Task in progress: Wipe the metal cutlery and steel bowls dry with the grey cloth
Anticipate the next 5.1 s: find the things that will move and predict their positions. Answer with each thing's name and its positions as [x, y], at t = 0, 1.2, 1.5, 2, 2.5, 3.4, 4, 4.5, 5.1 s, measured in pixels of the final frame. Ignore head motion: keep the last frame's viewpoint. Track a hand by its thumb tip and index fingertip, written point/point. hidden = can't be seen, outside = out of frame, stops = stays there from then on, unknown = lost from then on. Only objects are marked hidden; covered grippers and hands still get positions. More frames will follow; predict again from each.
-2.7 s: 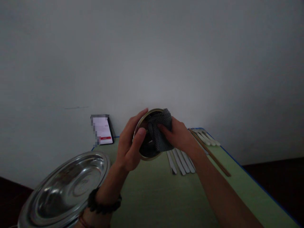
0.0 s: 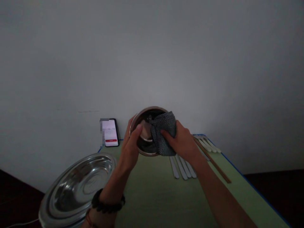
small steel bowl: [151, 131] [153, 134] [152, 140] [152, 140] [155, 128] [158, 127] [156, 139] [155, 133] [156, 133]
left hand: [141, 125]/[143, 115] [144, 126]/[147, 117] [146, 133]/[145, 116] [149, 135]/[150, 120] [156, 135]/[139, 112] [162, 138]/[142, 109] [151, 136]/[144, 109] [154, 136]/[141, 110] [154, 135]/[144, 110]
right hand: [163, 130]/[167, 127] [163, 131]/[166, 127] [163, 129]/[165, 127] [162, 132]/[167, 129] [166, 124]/[167, 123] [167, 123]/[167, 124] [168, 126]/[170, 125] stops

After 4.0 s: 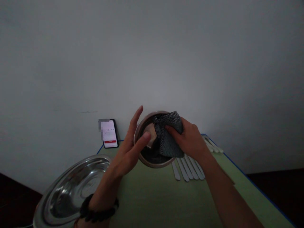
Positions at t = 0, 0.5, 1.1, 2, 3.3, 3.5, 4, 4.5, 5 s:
small steel bowl: [156, 139] [155, 133] [155, 133] [156, 133] [157, 127] [160, 133] [164, 132] [159, 151] [162, 130]
grey cloth: [170, 134] [169, 132] [169, 134] [169, 134] [163, 133] [170, 133] [174, 130] [166, 139] [170, 130]
left hand: [150, 136]/[142, 108] [153, 136]/[139, 108] [153, 135]/[142, 108] [153, 134]/[143, 108] [152, 138]/[140, 122] [155, 134]/[152, 114] [157, 133]/[149, 111] [156, 140]/[158, 122] [168, 140]/[147, 113]
right hand: [168, 125]/[170, 124] [168, 125]/[170, 123] [168, 126]/[170, 124] [167, 127]/[169, 124] [160, 131]/[163, 123] [170, 127]/[170, 122] [174, 122]/[173, 121] [166, 130]/[166, 130] [171, 125]/[176, 123]

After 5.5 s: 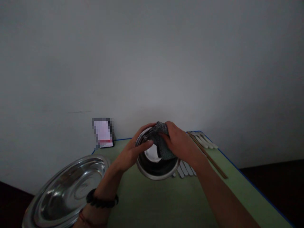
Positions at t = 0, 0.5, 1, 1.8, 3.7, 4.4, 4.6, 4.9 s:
small steel bowl: [157, 153] [155, 145] [152, 137] [150, 130] [151, 133] [138, 126] [141, 128] [148, 131]
grey cloth: [161, 139] [165, 137] [165, 128] [178, 117] [149, 134] [156, 140] [154, 134] [154, 137]
left hand: [153, 142]/[154, 124] [156, 147]/[150, 120] [141, 127]/[151, 127] [137, 124]/[148, 121] [139, 123]/[151, 122] [122, 120]/[133, 115] [128, 125]/[130, 114] [143, 145]/[135, 119]
right hand: [163, 132]/[164, 131] [166, 131]/[167, 129] [168, 123]/[172, 116] [182, 113]/[175, 112] [142, 148]/[138, 131] [154, 135]/[149, 131] [153, 134]/[157, 125] [150, 134]/[154, 126]

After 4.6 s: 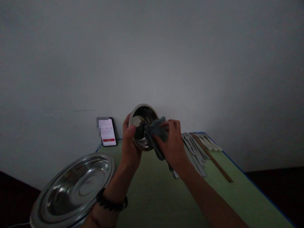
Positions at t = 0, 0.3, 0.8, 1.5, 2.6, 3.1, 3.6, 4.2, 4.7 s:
small steel bowl: [144, 127] [151, 130] [164, 143] [155, 134] [156, 134] [155, 145] [154, 138] [156, 140] [152, 143]
grey cloth: [156, 134] [156, 137] [168, 133] [161, 137] [163, 134] [166, 137] [166, 134] stops
left hand: [132, 124]/[134, 113] [147, 145]/[138, 118] [157, 130]/[162, 123] [151, 137]/[147, 120] [154, 152]/[148, 118] [147, 130]/[161, 124] [141, 125]/[152, 120] [146, 136]/[155, 120] unknown
right hand: [156, 133]/[160, 125] [153, 133]/[156, 126] [167, 128]/[169, 120] [160, 129]/[162, 125] [161, 128]/[165, 126] [162, 127]/[169, 124] [162, 130]/[166, 126] [163, 125]/[169, 125] [160, 130]/[163, 126]

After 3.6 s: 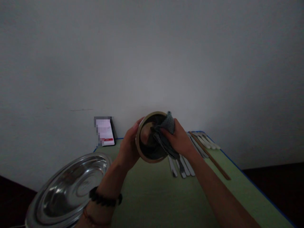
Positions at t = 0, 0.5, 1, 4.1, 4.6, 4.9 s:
small steel bowl: [154, 137] [156, 139] [151, 142] [151, 149] [152, 142] [152, 144]
left hand: [140, 124]/[152, 119] [146, 134]/[154, 119] unknown

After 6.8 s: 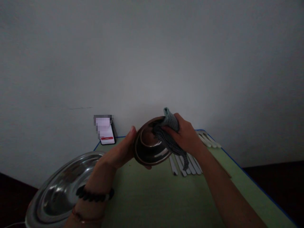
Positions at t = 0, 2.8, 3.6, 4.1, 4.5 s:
small steel bowl: [154, 141] [149, 133] [151, 135] [147, 137] [145, 141]
grey cloth: [169, 132] [150, 129] [161, 125] [183, 106] [145, 135]
left hand: [137, 128]/[163, 134] [131, 124]/[148, 116] [137, 118]/[143, 116] [141, 123]/[139, 137] [140, 122]/[145, 131]
right hand: [163, 127]/[169, 126] [146, 140]/[136, 131] [165, 136]/[157, 136] [184, 115]/[179, 120] [146, 138]/[141, 125]

